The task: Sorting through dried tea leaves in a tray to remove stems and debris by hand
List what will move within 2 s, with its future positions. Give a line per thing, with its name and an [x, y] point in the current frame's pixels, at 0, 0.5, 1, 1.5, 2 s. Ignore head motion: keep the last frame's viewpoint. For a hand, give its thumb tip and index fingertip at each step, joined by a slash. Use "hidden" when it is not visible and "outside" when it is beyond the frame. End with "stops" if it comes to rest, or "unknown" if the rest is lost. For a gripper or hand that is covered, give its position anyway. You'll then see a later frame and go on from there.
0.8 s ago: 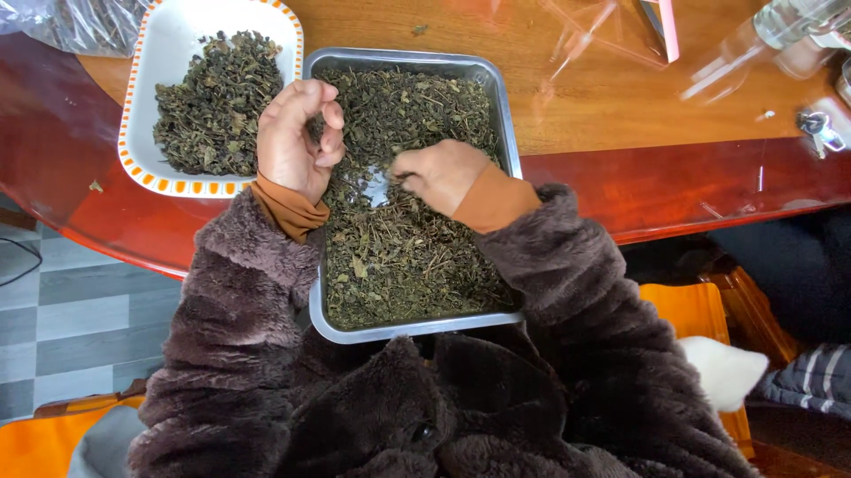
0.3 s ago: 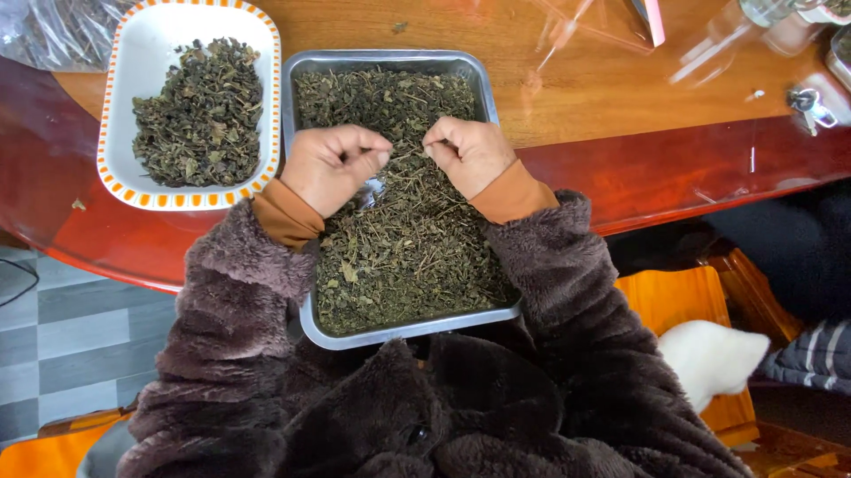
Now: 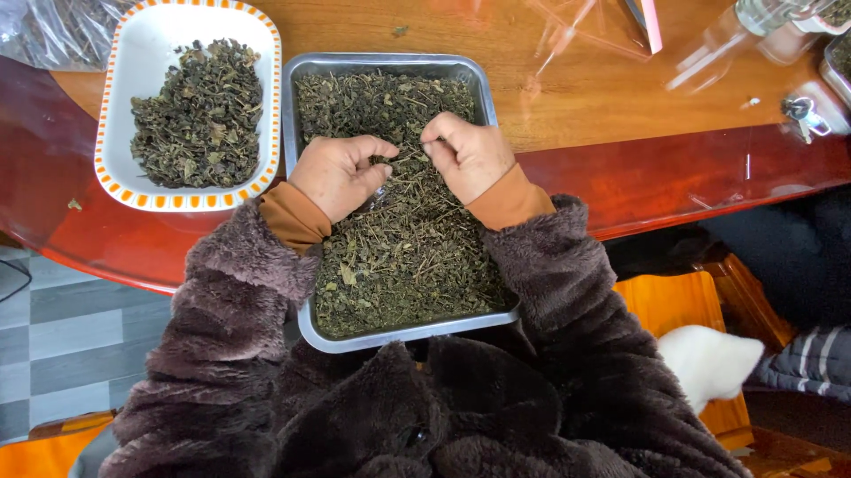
left hand: [381, 169]/[396, 156] [380, 159]/[390, 149] [369, 162]/[380, 168] [368, 151]/[383, 136] [372, 150]/[384, 143]
right hand: [430, 149]/[419, 147] [417, 147]/[413, 145] [461, 108]/[443, 113] [401, 171]/[386, 163] [404, 151]/[400, 150]

